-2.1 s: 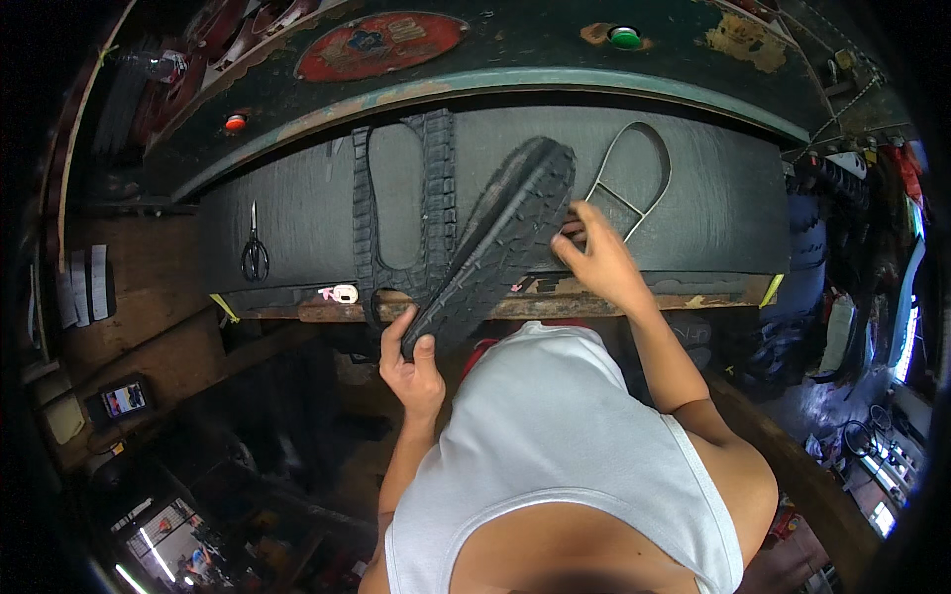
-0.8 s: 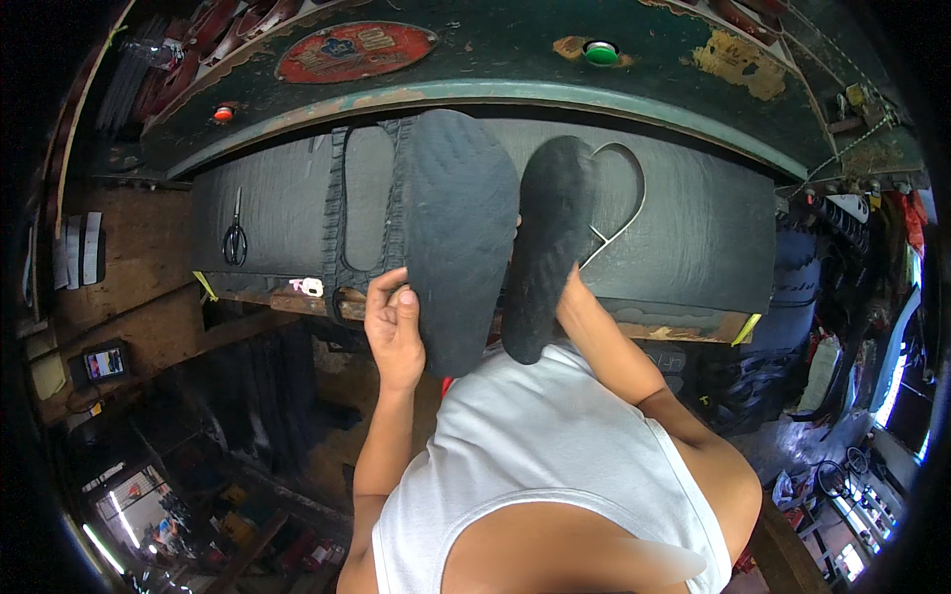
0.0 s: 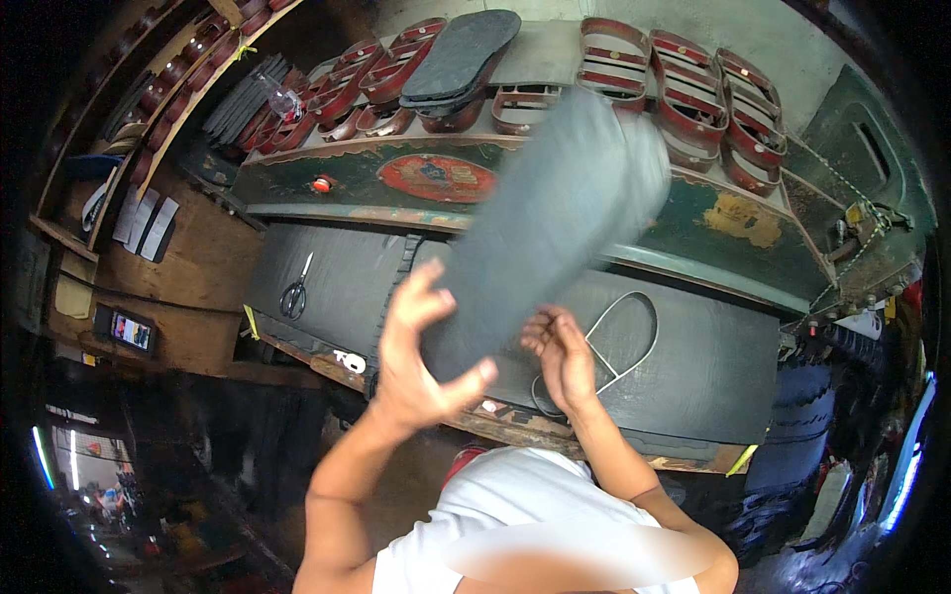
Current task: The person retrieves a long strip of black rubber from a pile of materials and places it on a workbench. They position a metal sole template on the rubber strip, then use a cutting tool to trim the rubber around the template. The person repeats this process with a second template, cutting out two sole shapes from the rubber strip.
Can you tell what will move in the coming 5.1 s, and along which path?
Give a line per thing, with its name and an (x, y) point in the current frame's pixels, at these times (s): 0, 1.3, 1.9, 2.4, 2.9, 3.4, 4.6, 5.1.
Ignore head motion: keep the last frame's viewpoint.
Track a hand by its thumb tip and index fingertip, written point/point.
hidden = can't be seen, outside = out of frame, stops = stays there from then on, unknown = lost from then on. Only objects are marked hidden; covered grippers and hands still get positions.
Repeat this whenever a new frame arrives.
black rubber sole: (542, 223) (435, 65) hidden hidden hidden hidden hidden hidden
tire tread scrap with sole-shaped holes: (395, 290) (414, 373) (266, 442) (257, 550) outside outside hidden hidden
left hand: (486, 364)/(448, 295) (412, 388)/(396, 381) (299, 455)/(291, 440) (301, 592)/outside outside outside unknown
right hand: (563, 322)/(541, 312) (448, 348)/(456, 353) (330, 434)/(330, 402) (263, 502)/(262, 483) outside outside unknown

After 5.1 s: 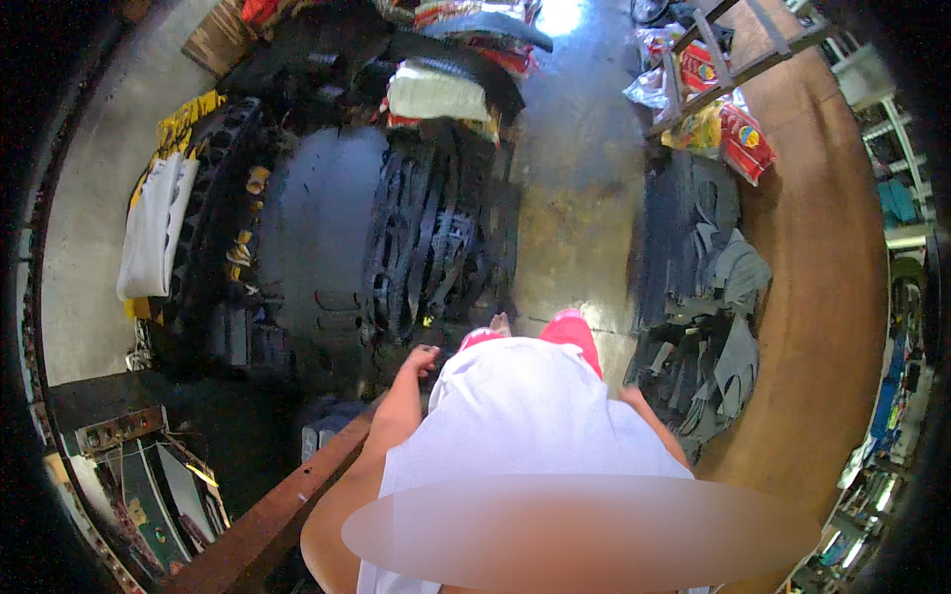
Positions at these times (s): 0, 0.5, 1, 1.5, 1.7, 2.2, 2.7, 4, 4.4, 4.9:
long black tire tread strip: (464, 68) (464, 68) (464, 68) (464, 68) (451, 70) (459, 67) outside (776, 279) (702, 466) outside
left hand: (441, 348)/(440, 355) (405, 204)/(407, 209) (406, 138)/(402, 144) (405, 86)/(403, 86) (418, 54)/(421, 45) (407, 51)/(408, 47) outside unknown
right hand: (609, 386)/(612, 395) (580, 230)/(580, 235) (574, 147)/(576, 155) (554, 164)/(555, 173) (546, 142)/(549, 151) (532, 143)/(532, 154) (537, 178)/(535, 185) (634, 431)/(683, 406) (560, 549)/(591, 547) outside

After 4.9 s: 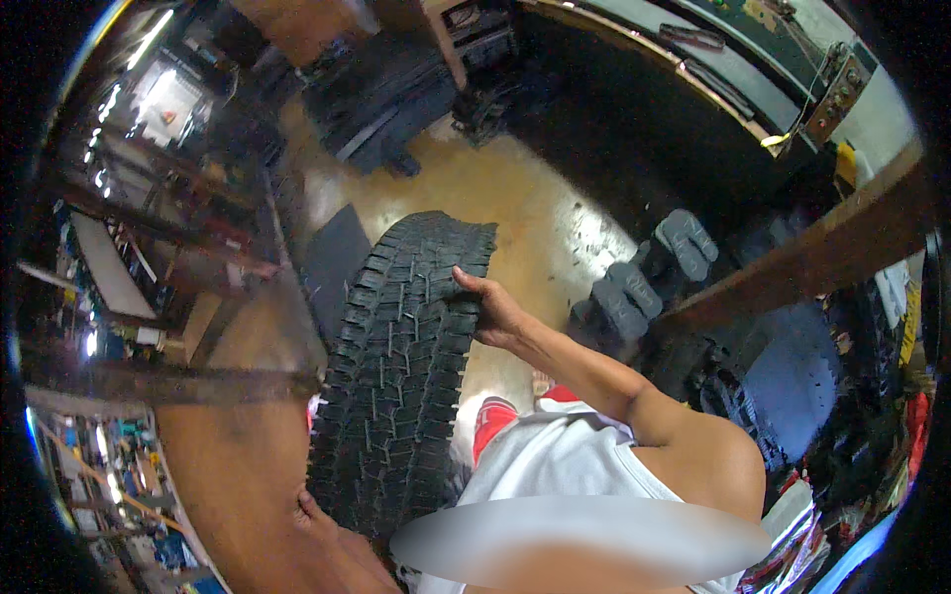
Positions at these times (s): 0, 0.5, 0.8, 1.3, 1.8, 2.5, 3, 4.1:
long black tire tread strip: (401, 364) (432, 121) (489, 21) (564, 40) (578, 18) (608, 50) (602, 43) (550, 29)
left hand: (300, 491)/(299, 482) (326, 175)/(325, 173) (394, 67)/(392, 74) (461, 45)/(457, 50) (509, 13)/(509, 18) (556, 27)/(561, 32) (556, 27)/(563, 38) (459, 21)/(459, 19)
right hand: (454, 268)/(435, 286) (473, 57)/(476, 51) outside (562, 34)/(570, 32) (608, 2)/(615, 6) (584, 62)/(601, 77) (564, 38)/(566, 46) (574, 14)/(572, 13)

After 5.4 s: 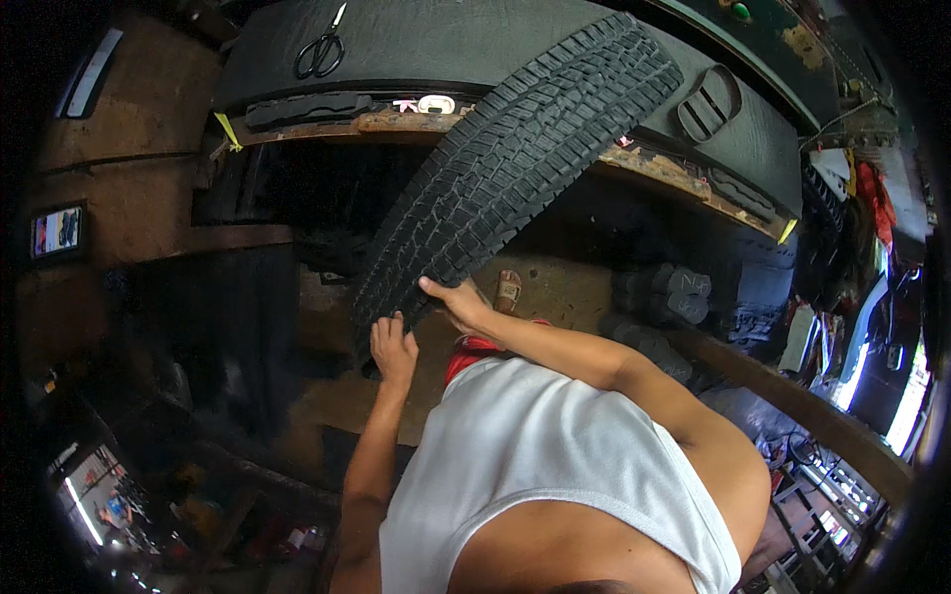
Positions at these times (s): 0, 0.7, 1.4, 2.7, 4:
long black tire tread strip: (502, 171) (501, 174) (536, 125) (595, 134) (586, 56)
left hand: (413, 332)/(401, 314) (366, 254)/(365, 250) (473, 162)/(445, 158) (552, 184)/(533, 176) outside
right hand: (424, 290)/(424, 262) (439, 298)/(432, 273) (579, 144)/(572, 132) (663, 231)/(601, 208) (621, 95)/(612, 86)

